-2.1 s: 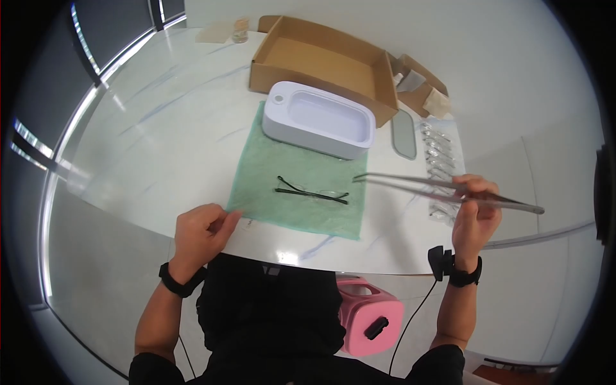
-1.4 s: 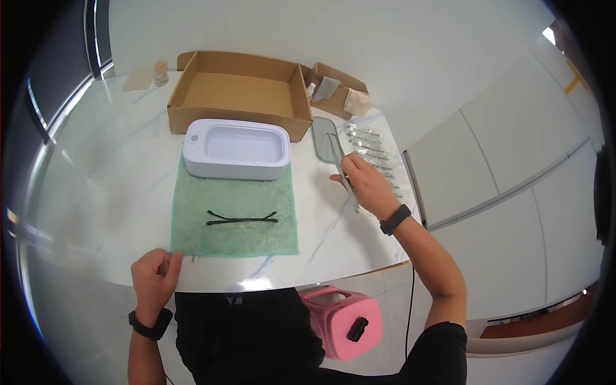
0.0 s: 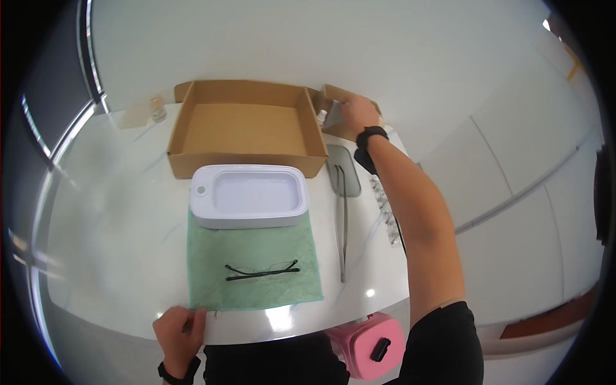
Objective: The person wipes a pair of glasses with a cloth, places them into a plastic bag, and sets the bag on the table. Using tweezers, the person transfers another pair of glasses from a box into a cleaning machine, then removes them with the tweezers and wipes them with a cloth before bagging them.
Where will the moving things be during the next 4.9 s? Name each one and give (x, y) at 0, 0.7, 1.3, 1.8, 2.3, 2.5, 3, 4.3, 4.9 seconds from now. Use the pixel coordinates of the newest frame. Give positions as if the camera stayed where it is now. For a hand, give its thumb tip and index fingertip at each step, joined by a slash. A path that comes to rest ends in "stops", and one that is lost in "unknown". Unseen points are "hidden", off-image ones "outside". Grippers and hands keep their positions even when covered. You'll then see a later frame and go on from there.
clear-rimmed glasses with black arms: (263, 270) (263, 270) (247, 277) (249, 276) (238, 275) (261, 263) (269, 275) (286, 293) (290, 297)
grey cleaning cloth: (335, 116) (338, 201) (256, 306) (288, 305) (328, 302) (265, 312) hidden (252, 311) (262, 318)
left hand: (201, 312)/(191, 325) (219, 308)/(215, 294) (239, 297)/(236, 295) (221, 308)/(216, 304) (199, 302)/(195, 298) (221, 303)/(215, 297) (227, 300)/(223, 293) (245, 331)/(249, 331) (250, 330)/(255, 329)
right hand: (344, 104)/(344, 104) (367, 172)/(358, 175) (250, 300)/(249, 287) (280, 284)/(280, 275) (328, 280)/(323, 268) (285, 301)/(284, 288) (250, 318)/(236, 300) (264, 321)/(245, 295) (272, 331)/(253, 308)

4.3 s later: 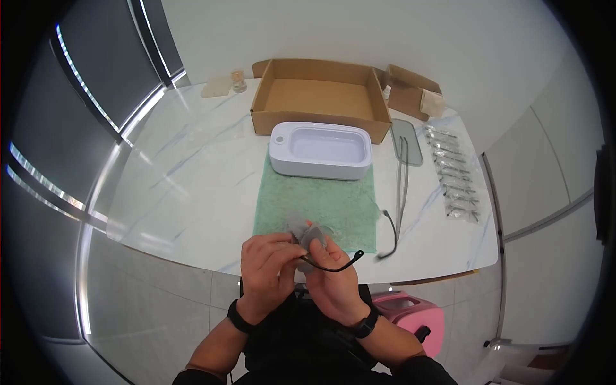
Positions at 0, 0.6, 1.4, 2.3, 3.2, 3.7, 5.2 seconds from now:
clear-rimmed glasses with black arms: (342, 234) (348, 239) (327, 227) (332, 246) (283, 222) (283, 224) (307, 218)
grey cleaning cloth: (308, 237) (315, 246) (346, 242) (340, 228) (431, 140) (399, 89) (400, 90)
cream cleaning cloth: (432, 103) (432, 103) (432, 103) (432, 103) (432, 103) hidden (288, 248)
left hand: (297, 254)/(301, 250) (301, 254)/(307, 250) (284, 254)/(286, 256) (294, 268)/(299, 270) (251, 252)/(254, 251) (253, 249)/(255, 246) (285, 254)/(288, 253)
right hand: (317, 244)/(304, 223) (321, 256)/(309, 235) (362, 246)/(343, 229) (356, 227)/(343, 212) (425, 132)/(428, 140) (415, 90)/(416, 90) (305, 263)/(294, 243)

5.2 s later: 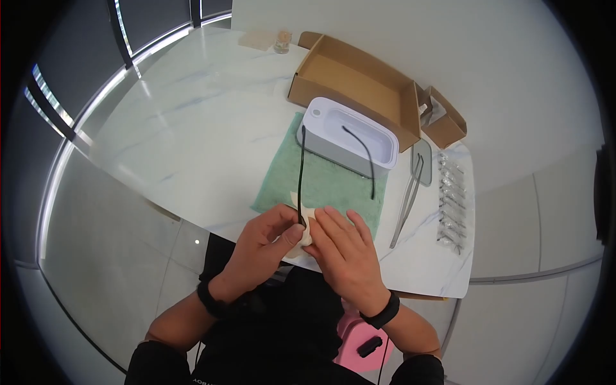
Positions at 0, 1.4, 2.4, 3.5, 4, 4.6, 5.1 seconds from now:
clear-rimmed glasses with black arms: (335, 200) (357, 220) (333, 212) (351, 255) (342, 254) (344, 258) (341, 259)
cream cleaning cloth: (305, 225) (318, 262) (392, 257) (363, 234) (359, 233) (353, 237) (354, 240)
left hand: (303, 231)/(303, 231) (326, 243)/(323, 250) (297, 242)/(300, 247) (308, 277)/(319, 280) (303, 274)/(313, 279) (305, 288)/(310, 290) (303, 277)/(310, 282)
right hand: (315, 246)/(314, 222) (321, 269)/(329, 258) (409, 252)/(389, 234) (372, 235)/(356, 223) (367, 237)/(354, 222) (366, 235)/(348, 228) (361, 247)/(348, 228)

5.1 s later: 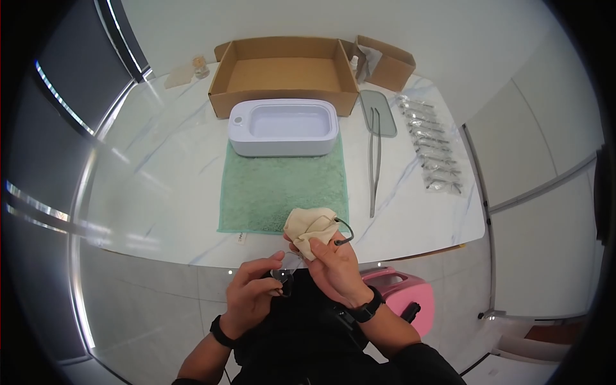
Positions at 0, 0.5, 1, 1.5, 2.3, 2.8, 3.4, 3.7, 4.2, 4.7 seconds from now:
clear-rimmed glasses with black arms: (302, 253) (312, 252) (273, 234) (278, 229) (305, 236) (302, 242) (288, 224) (293, 226) (313, 230) (323, 236)
cream cleaning cloth: (311, 229) (316, 227) (328, 223) (337, 215) (309, 209) (307, 218) (307, 238) (305, 231) (300, 236) (300, 245)
left hand: (273, 281)/(278, 285) (288, 285)/(289, 287) (253, 273)/(249, 275) (257, 265)/(253, 266) (281, 274)/(279, 272) (274, 269)/(279, 272) (231, 240)/(247, 243) (236, 236)/(255, 240) (246, 234)/(275, 237) (258, 240)/(281, 235)
right hand: (317, 235)/(301, 219) (336, 215)/(313, 217) (342, 241)/(324, 214) (350, 213)/(333, 200) (318, 213)/(309, 201) (325, 217)/(301, 214) (322, 247)/(299, 236) (319, 247)/(298, 225) (333, 233)/(292, 217) (299, 265)/(284, 233)

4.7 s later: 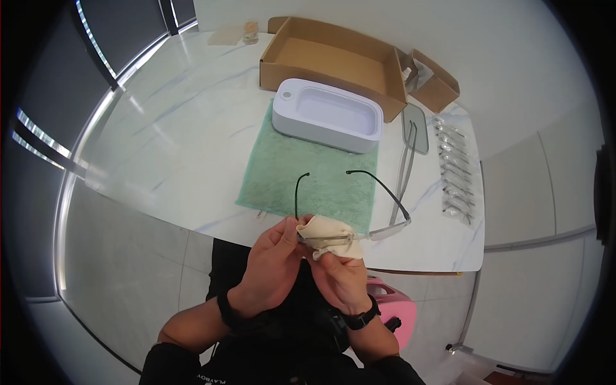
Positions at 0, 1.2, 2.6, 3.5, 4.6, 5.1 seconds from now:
clear-rimmed glasses with black arms: (357, 234) (312, 199) (346, 216) (344, 207) (344, 214) (337, 215)
cream cleaning cloth: (330, 238) (331, 229) (330, 223) (337, 234) (334, 227) (328, 233)
left hand: (290, 224)/(313, 224) (282, 243)/(284, 240) (298, 248)/(311, 246) (298, 238)/(306, 236) (309, 254)/(311, 251) (307, 256)/(313, 254)
right hand: (327, 258)/(315, 222) (356, 233)/(330, 212) (360, 233)/(323, 205) (342, 260)/(331, 197) (341, 233)/(337, 203) (332, 235)/(378, 214)

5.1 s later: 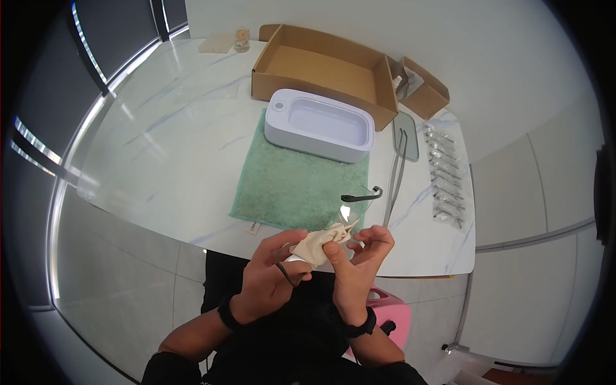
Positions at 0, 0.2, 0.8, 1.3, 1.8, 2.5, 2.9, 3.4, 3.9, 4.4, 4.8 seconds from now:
clear-rimmed glasses with black arms: (331, 226) (337, 232) (343, 225) (328, 231) (330, 242) (322, 238) (330, 245) (324, 244) (331, 248) (322, 245) (316, 229)
cream cleaning cloth: (322, 244) (322, 244) (322, 234) (311, 238) (321, 242) (338, 221) (347, 221) (338, 221) (346, 221) (340, 227) (347, 231)
left hand: (304, 267)/(310, 266) (304, 270)/(313, 268) (308, 272)/(313, 274) (295, 262)/(303, 266) (301, 270)/(308, 271) (288, 271)/(291, 268) (303, 282)/(304, 278) (297, 278)/(300, 276) (300, 284)/(305, 282) (282, 268)/(284, 268) (263, 245)/(267, 246)
right hand: (327, 246)/(371, 223) (329, 245)/(339, 233) (321, 238)/(315, 229) (308, 252)/(299, 237) (330, 234)/(312, 227) (356, 239)/(336, 213) (346, 228)/(339, 212) (342, 223)/(332, 211) (348, 218)/(340, 207) (352, 240)/(341, 208) (353, 240)/(347, 210)

